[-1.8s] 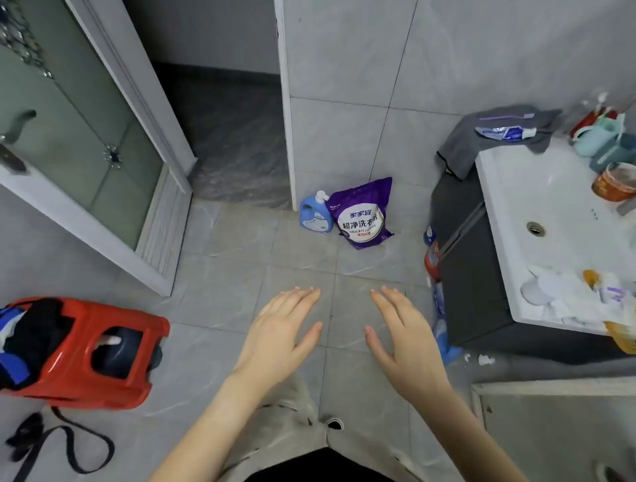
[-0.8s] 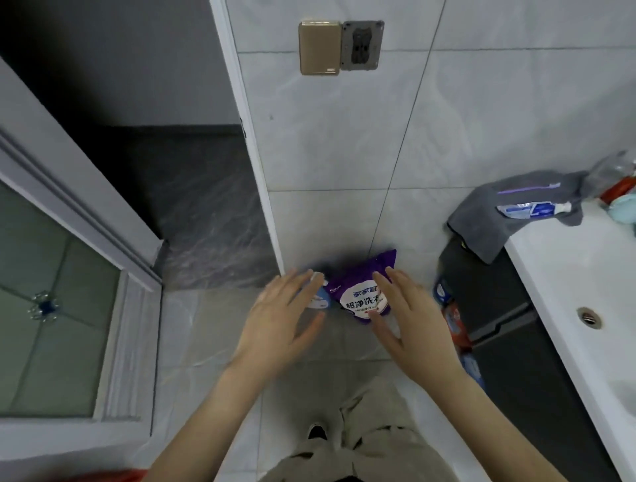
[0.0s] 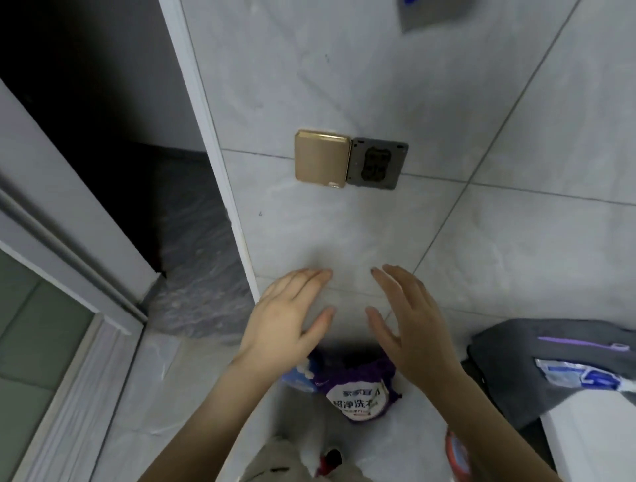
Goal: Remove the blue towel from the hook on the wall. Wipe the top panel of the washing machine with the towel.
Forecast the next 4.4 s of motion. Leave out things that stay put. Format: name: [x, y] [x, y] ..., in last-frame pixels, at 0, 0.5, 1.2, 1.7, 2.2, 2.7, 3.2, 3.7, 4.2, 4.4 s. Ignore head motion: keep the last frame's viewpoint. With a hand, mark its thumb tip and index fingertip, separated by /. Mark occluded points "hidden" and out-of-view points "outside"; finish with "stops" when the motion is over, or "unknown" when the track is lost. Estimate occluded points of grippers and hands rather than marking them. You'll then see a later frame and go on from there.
blue towel: [409, 2] [409, 2] [409, 2] outside outside outside [409, 326] outside hidden hidden
left hand: [330, 305]/[329, 273] outside unknown
right hand: [370, 307]/[375, 272] outside unknown

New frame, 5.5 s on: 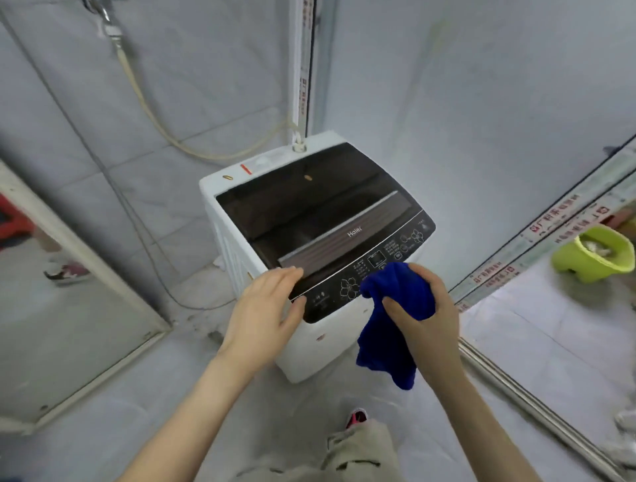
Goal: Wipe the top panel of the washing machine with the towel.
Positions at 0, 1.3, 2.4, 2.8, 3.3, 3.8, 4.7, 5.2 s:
blue towel: [395, 320] [348, 167] [354, 168] [340, 162] [331, 167] [336, 177] [340, 178] [345, 177]
left hand: [302, 296]/[301, 273] [314, 183]/[298, 183] [311, 197]/[293, 191] [311, 198]/[293, 191] [312, 196]/[295, 191] [295, 195]/[280, 186] stops
right hand: [385, 299]/[407, 265] [349, 159]/[333, 150] [352, 173]/[343, 169] [336, 166]/[328, 162] [329, 171]/[319, 167] [330, 180]/[319, 178] [334, 181]/[324, 178] [337, 178]/[327, 175]

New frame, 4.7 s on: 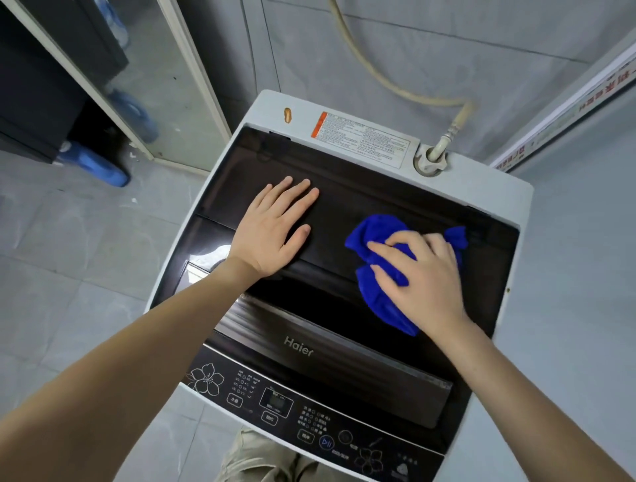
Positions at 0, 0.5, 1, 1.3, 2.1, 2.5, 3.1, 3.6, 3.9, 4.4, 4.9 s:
blue towel: [394, 268] [404, 275] [395, 276] [360, 227] [290, 199] [260, 185] [248, 282] [210, 276] [336, 333] [316, 335] [418, 430]
left hand: [305, 220]/[312, 189] [306, 222]/[313, 189] [304, 222]/[312, 189] [304, 223]/[312, 192] [223, 208]/[239, 188] [198, 242]/[202, 207] [165, 304]/[166, 263] [169, 310]/[165, 262] [197, 309]/[201, 267] [220, 308]/[218, 267] [227, 314]/[226, 273]
right hand: [379, 262]/[375, 242] [390, 265]/[387, 243] [373, 271]/[378, 249] [336, 216]/[347, 198] [269, 187]/[283, 171] [233, 171]/[246, 157] [228, 284]/[232, 263] [187, 277]/[188, 255] [318, 326]/[326, 302] [298, 329]/[303, 306] [408, 412]/[420, 396]

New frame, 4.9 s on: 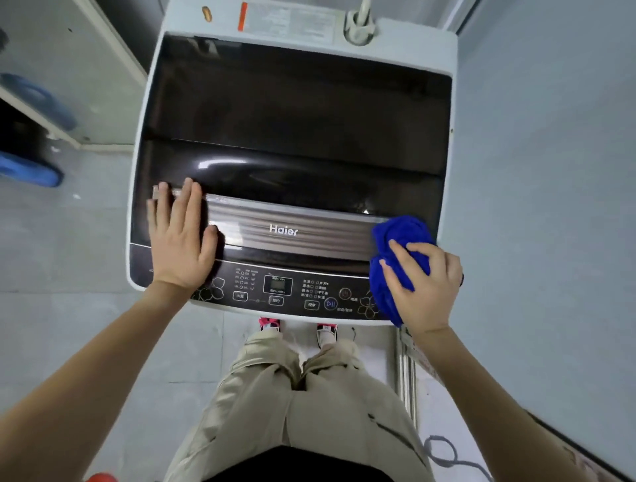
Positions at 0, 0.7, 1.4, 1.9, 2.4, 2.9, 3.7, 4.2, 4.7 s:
blue towel: [402, 266] [406, 284] [190, 258] [242, 281] [220, 266] [362, 260] [377, 255] [243, 184] [257, 81]
left hand: [208, 222]/[195, 185] [259, 239]/[258, 202] [140, 284]/[143, 245] [146, 287]/[125, 236] [143, 282]/[126, 239] [160, 262]/[154, 216] [162, 250]/[157, 210] [166, 151]/[167, 124] [167, 145]/[167, 113]
right hand: [392, 256]/[398, 240] [397, 277]/[404, 261] [164, 258]/[168, 237] [225, 275]/[233, 256] [206, 266]/[204, 244] [349, 241]/[367, 228] [366, 239]/[381, 226] [226, 174]/[234, 155] [231, 55]/[245, 47]

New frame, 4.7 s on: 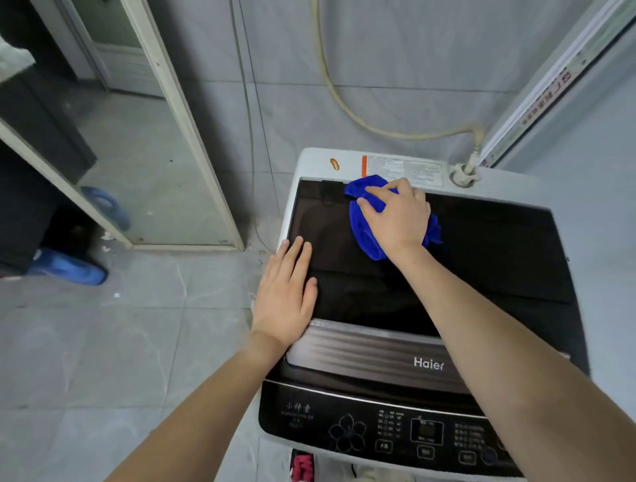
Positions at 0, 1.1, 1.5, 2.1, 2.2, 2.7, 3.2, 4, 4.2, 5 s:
blue towel: [383, 216] [416, 184] [335, 176] [339, 176] [352, 166] [354, 162] [410, 174] [384, 171] [391, 230] [471, 225]
left hand: [310, 275]/[307, 245] [325, 231]/[319, 206] [324, 233]/[319, 205] [319, 234]/[319, 214] [318, 234]/[319, 213] stops
right hand: [365, 197]/[371, 189] [400, 169]/[403, 160] [318, 168]/[318, 157] [322, 174]/[318, 164] [330, 155]/[332, 147] [331, 144]/[334, 138] [396, 162]/[397, 154] [367, 156]/[371, 147] [376, 221]/[374, 209] [458, 209]/[460, 198]

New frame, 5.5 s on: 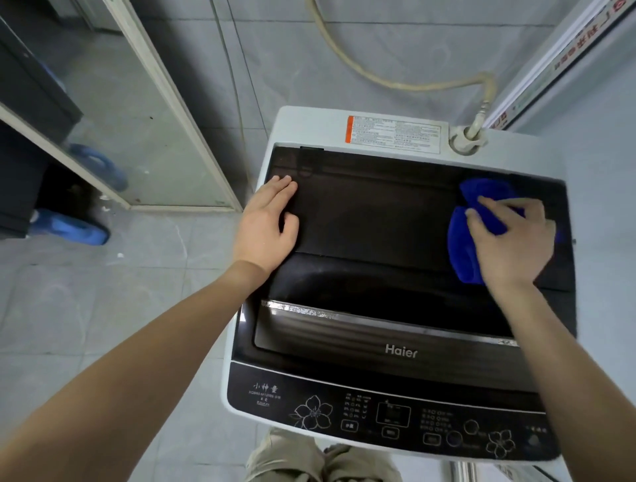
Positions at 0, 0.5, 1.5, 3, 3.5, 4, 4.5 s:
blue towel: [485, 227] [462, 250] [279, 235] [275, 301] [269, 292] [306, 233] [277, 244]
left hand: [287, 213]/[292, 187] [270, 269]/[270, 235] [253, 304]/[240, 259] [136, 347]/[160, 319] [126, 289]/[154, 266] [243, 206]/[275, 185] [226, 183]/[263, 186]
right hand: [474, 206]/[485, 192] [447, 231]/[456, 216] [251, 233]/[253, 215] [261, 287]/[275, 270] [259, 269]/[282, 257] [297, 221]/[314, 208] [279, 221]/[302, 226]

